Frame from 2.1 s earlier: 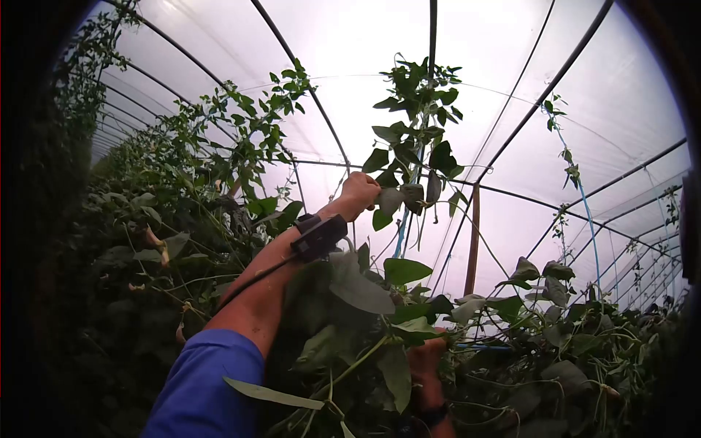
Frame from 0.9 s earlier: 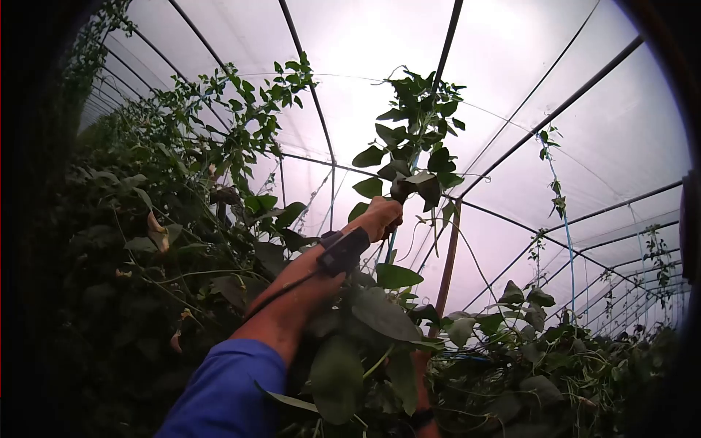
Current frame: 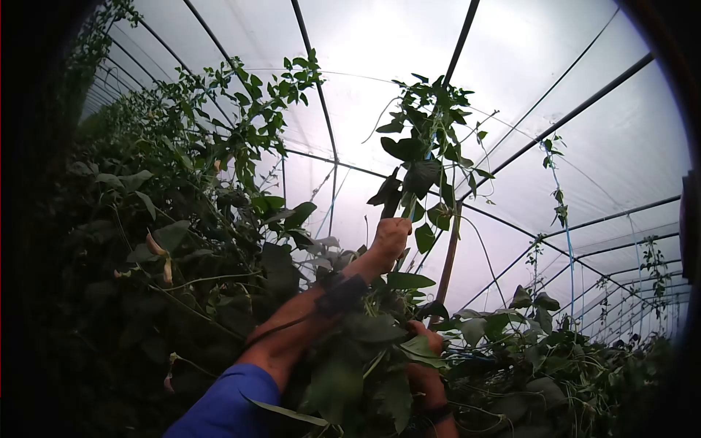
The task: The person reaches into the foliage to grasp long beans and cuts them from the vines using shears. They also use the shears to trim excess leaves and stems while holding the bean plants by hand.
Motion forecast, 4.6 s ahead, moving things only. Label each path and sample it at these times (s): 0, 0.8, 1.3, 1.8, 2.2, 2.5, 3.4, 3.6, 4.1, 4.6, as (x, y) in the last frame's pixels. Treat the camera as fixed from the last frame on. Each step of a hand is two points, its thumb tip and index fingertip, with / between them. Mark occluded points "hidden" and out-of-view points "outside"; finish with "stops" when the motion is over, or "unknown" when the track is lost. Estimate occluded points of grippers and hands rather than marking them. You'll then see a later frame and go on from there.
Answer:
black pruning shears: (427, 315) (438, 228) (435, 231) (449, 267) (476, 318) (445, 323) (439, 246) (441, 247) (440, 258) (435, 251)
leafy climbing bean vine: (427, 159) (414, 159) (419, 163) (411, 169) (413, 167) (416, 167) (410, 170) (413, 174) (426, 172) (427, 154)
left hand: (410, 222)/(407, 236) (416, 244)/(413, 253) (410, 251)/(410, 259) (408, 307)/(406, 308) (429, 315)/(433, 304) (414, 268)/(406, 262) (407, 278)/(403, 283) (406, 279)/(402, 284) (405, 231)/(403, 233) (436, 189)/(433, 192)
right hand: (398, 342)/(410, 324) (414, 239)/(423, 217) (417, 225)/(424, 221) (427, 267)/(427, 264) (464, 320)/(464, 321) (436, 324)/(443, 324) (423, 240)/(422, 244) (427, 238)/(422, 242) (428, 248)/(424, 247) (418, 250)/(419, 245)

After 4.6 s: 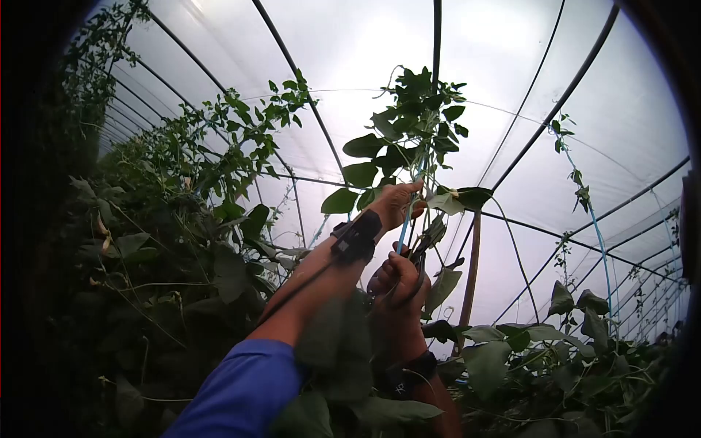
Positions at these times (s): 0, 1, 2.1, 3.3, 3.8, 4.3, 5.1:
black pruning shears: (417, 254) (411, 255) (428, 160) (423, 217) (418, 195) (429, 201) (411, 216)
leafy climbing bean vine: (412, 148) (414, 133) (406, 119) (401, 160) (399, 150) (408, 160) (395, 185)
left hand: (421, 181)/(421, 188) (406, 162)/(406, 167) (406, 165)/(393, 165) (389, 217)/(394, 215) (381, 204)/(378, 218) (399, 230)/(393, 232) (371, 282)/(377, 267)
right hand: (394, 254)/(397, 248) (389, 261)/(388, 253) (399, 158)/(410, 147) (411, 195)/(405, 202) (403, 179)/(396, 166) (393, 203)/(402, 191) (371, 218)/(390, 204)

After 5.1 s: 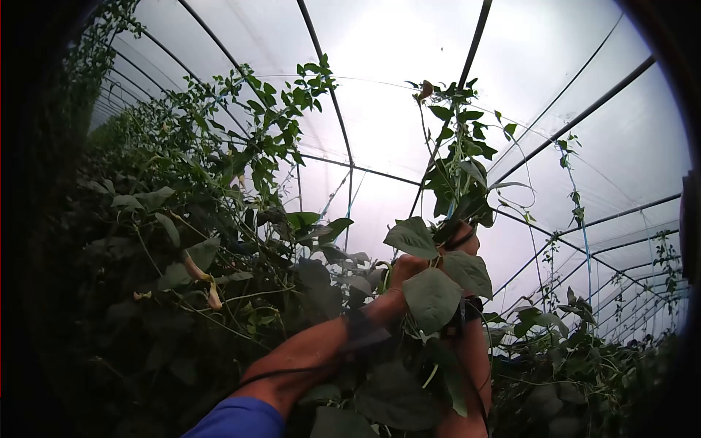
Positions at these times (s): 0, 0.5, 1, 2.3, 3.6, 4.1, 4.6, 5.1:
black pruning shears: (464, 237) (467, 250) (509, 253) (476, 259) (492, 258) (457, 251) (486, 265) (501, 257)
leafy climbing bean vine: (451, 208) (452, 216) (473, 230) (478, 200) (489, 189) (468, 184) (457, 189) (462, 187)
left hand: (430, 284)/(433, 272) (438, 297)/(427, 293) (448, 275)/(449, 269) (465, 249)/(469, 237) (470, 217)/(475, 218) (452, 224)/(451, 222) (435, 219)/(435, 224) (443, 222)/(443, 232)
right hand: (434, 235)/(448, 225) (439, 258)/(449, 239) (495, 256)/(490, 256) (464, 257)/(463, 259) (477, 243)/(473, 241) (444, 242)/(443, 249) (477, 260)/(485, 266) (488, 244)/(489, 249)

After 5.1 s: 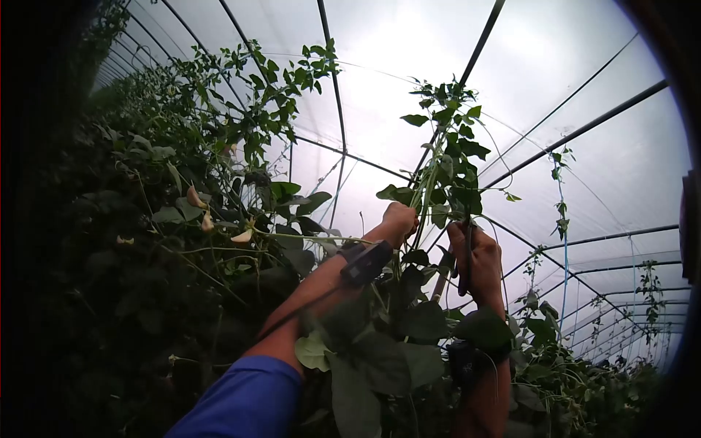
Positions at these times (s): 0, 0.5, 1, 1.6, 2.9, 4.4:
black pruning shears: (468, 243) (428, 198) (431, 219) (437, 205) (450, 225) (453, 238)
leafy climbing bean vine: (440, 175) (429, 162) (427, 174) (428, 166) (448, 168) (441, 178)
left hand: (418, 208)/(417, 217) (407, 203)/(401, 217) (403, 209)/(399, 217) (410, 213)/(410, 222) (426, 231)/(424, 239) (428, 248)/(418, 242)
right hand: (454, 227)/(457, 234) (410, 193)/(412, 193) (415, 206)/(413, 211) (423, 187)/(416, 191) (437, 208)/(441, 214) (441, 219)/(443, 224)

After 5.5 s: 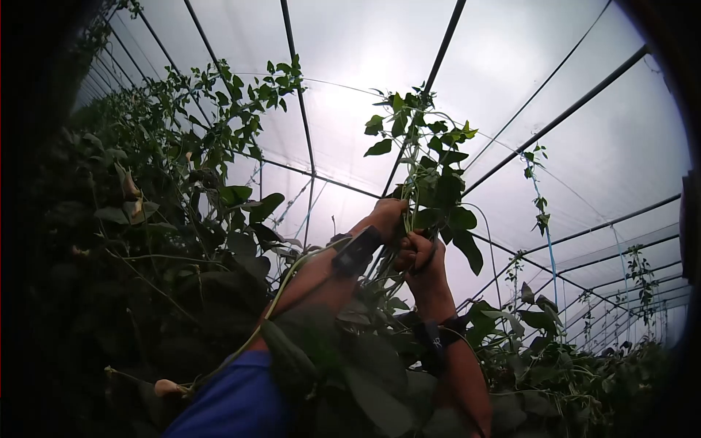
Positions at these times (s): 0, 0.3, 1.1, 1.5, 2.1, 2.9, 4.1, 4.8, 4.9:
black pruning shears: (430, 247) (432, 266) (410, 265) (395, 272) (396, 274) (392, 277) (442, 263) (402, 197) (404, 201)
leafy climbing bean vine: (427, 184) (416, 193) (407, 187) (401, 188) (407, 194) (390, 189) (395, 179) (388, 162) (387, 162)
left hand: (416, 209)/(417, 212) (398, 205)/(398, 207) (387, 207)/(383, 207) (385, 211)/(379, 214) (379, 217)/(380, 214) (344, 203)/(348, 197) (380, 210)/(375, 217) (384, 211)/(385, 222) (381, 213)/(383, 221)
right hand: (411, 231)/(414, 231) (414, 256)/(413, 257) (388, 254)/(386, 252) (376, 263)/(376, 265) (376, 272)/(381, 274) (370, 277)/(378, 274) (417, 273)/(418, 267) (389, 194)/(381, 194) (391, 190)/(383, 187)

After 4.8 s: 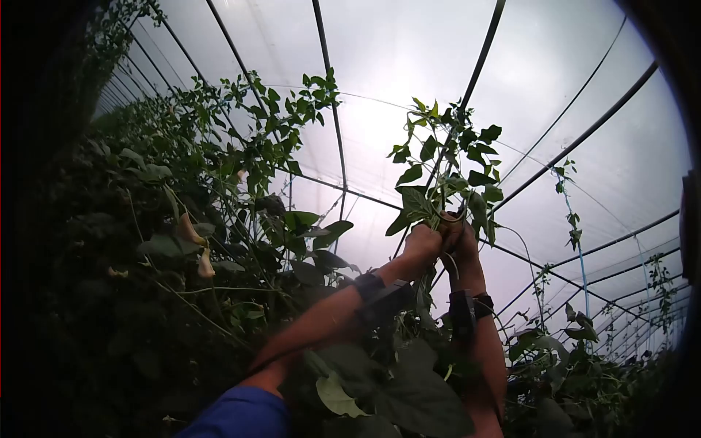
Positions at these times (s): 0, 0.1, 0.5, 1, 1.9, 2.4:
black pruning shears: (459, 219) (463, 223) (465, 239) (498, 292) (547, 390) (525, 372)
leafy climbing bean vine: (447, 184) (446, 184) (447, 193) (471, 222) (504, 266) (478, 277)
left hand: (444, 233)/(443, 243) (440, 235)/(441, 242) (446, 251)/(439, 260) (462, 320)/(454, 321) outside/(479, 419) (483, 277)/(473, 293)
right hand: (448, 216)/(438, 215) (452, 213)/(442, 209) (458, 217)/(459, 227) (482, 268)/(476, 280) (523, 372)/(517, 380) (515, 373)/(502, 376)

